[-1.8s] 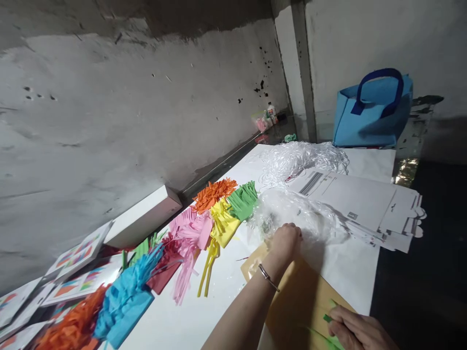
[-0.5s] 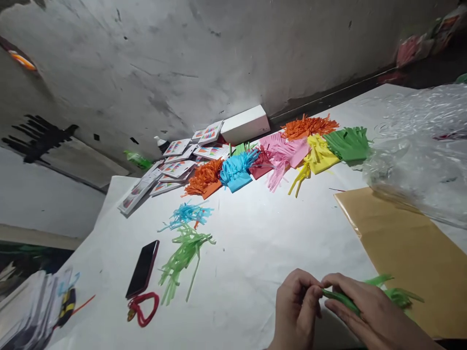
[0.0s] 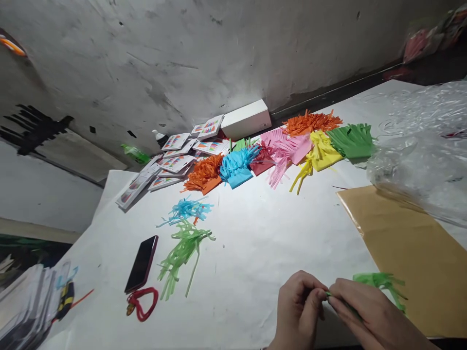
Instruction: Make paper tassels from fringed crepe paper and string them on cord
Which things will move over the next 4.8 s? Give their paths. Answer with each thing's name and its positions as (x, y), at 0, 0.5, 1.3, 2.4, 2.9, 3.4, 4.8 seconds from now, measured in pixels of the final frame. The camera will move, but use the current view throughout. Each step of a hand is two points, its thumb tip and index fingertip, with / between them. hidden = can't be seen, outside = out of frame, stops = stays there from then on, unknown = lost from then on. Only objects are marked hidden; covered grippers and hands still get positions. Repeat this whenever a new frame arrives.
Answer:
green paper tassel: (369, 288) (367, 282) (365, 293) (183, 233) stops
stack of yellow fringed paper: (323, 152) (323, 152) (323, 152) (323, 152) (321, 140) (349, 213) (351, 290)
left hand: (321, 287)/(327, 298) (322, 284)/(324, 291) (327, 301)/(322, 289) (298, 177)/(300, 173) (320, 154)/(316, 151) (316, 205)/(315, 213) (299, 264)/(304, 263)
right hand: (332, 299)/(337, 319) (334, 290)/(336, 310) (335, 299)/(331, 312) unknown

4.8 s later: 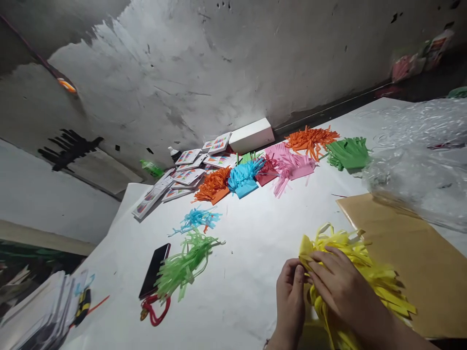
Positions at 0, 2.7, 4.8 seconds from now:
stack of yellow fringed paper: (347, 282) (320, 163) (320, 163)
left hand: (302, 263)/(307, 265) (360, 200)/(355, 195) unknown

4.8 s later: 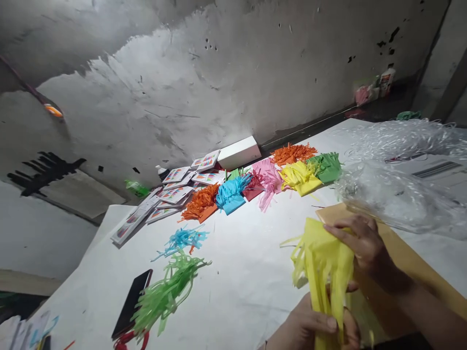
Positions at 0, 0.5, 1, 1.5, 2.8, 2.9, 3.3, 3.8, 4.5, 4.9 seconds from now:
yellow fringed paper sheet: (326, 267) (299, 288) (298, 289) (300, 289) (301, 284) (300, 282) (295, 280) (299, 280) (296, 286) (298, 286)
right hand: (345, 236)/(326, 225) (321, 290)/(303, 284) (324, 312)/(305, 305) (321, 315)/(313, 312) (313, 278)/(318, 289) (313, 272)/(319, 283) (309, 273)/(304, 279) (305, 281)/(302, 288) (315, 287)/(305, 287) (310, 279)/(311, 287)

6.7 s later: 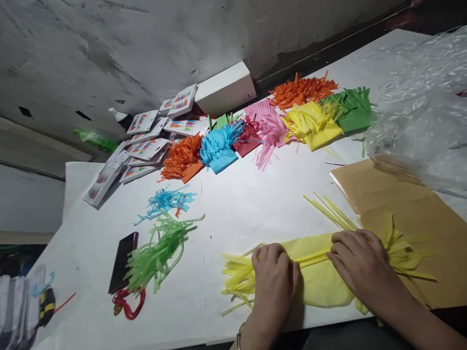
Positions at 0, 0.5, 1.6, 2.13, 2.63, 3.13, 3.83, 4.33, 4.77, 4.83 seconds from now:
yellow fringed paper sheet: (312, 258) (309, 258) (311, 255) (327, 224) (415, 262) outside hidden hidden hidden outside
left hand: (291, 260)/(293, 267) (297, 263)/(304, 266) (298, 260)/(303, 272) (314, 278)/(311, 250) (399, 290)/(415, 273) outside outside/(465, 199) (449, 176)/(440, 173) outside outside/(466, 197)
right hand: (332, 248)/(331, 254) (321, 259)/(315, 267) (328, 258)/(320, 264) (385, 220)/(380, 214) outside/(442, 278) outside unknown

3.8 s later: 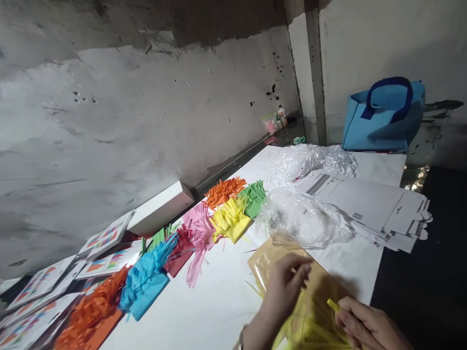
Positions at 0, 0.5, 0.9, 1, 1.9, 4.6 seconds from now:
yellow fringed paper sheet: hidden hidden hidden (332, 318) outside outside
yellow fringed paper sheet: (296, 333) (296, 333) (296, 333) (296, 333) (296, 333) (301, 347)
left hand: (310, 261)/(312, 264) (315, 236)/(313, 234) (305, 254)/(305, 255) (302, 271)/(300, 271) outside outside

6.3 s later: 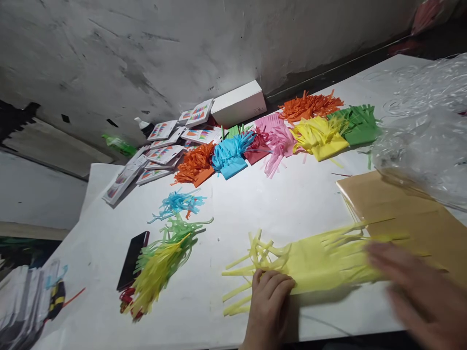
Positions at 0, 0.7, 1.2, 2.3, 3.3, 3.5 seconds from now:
yellow fringed paper sheet: (310, 264) (302, 258) (300, 257) (307, 271) (313, 276) (306, 279)
left hand: (281, 292)/(296, 286) (278, 253)/(283, 269) (279, 249)/(281, 265) (284, 271)/(287, 279) (287, 277)/(291, 283) (290, 275)/(295, 280)
right hand: (389, 283)/(366, 257) (315, 246)/(320, 259) (316, 263)/(305, 263) (322, 261)/(315, 261) (333, 258)/(329, 262) (326, 276)/(314, 283)

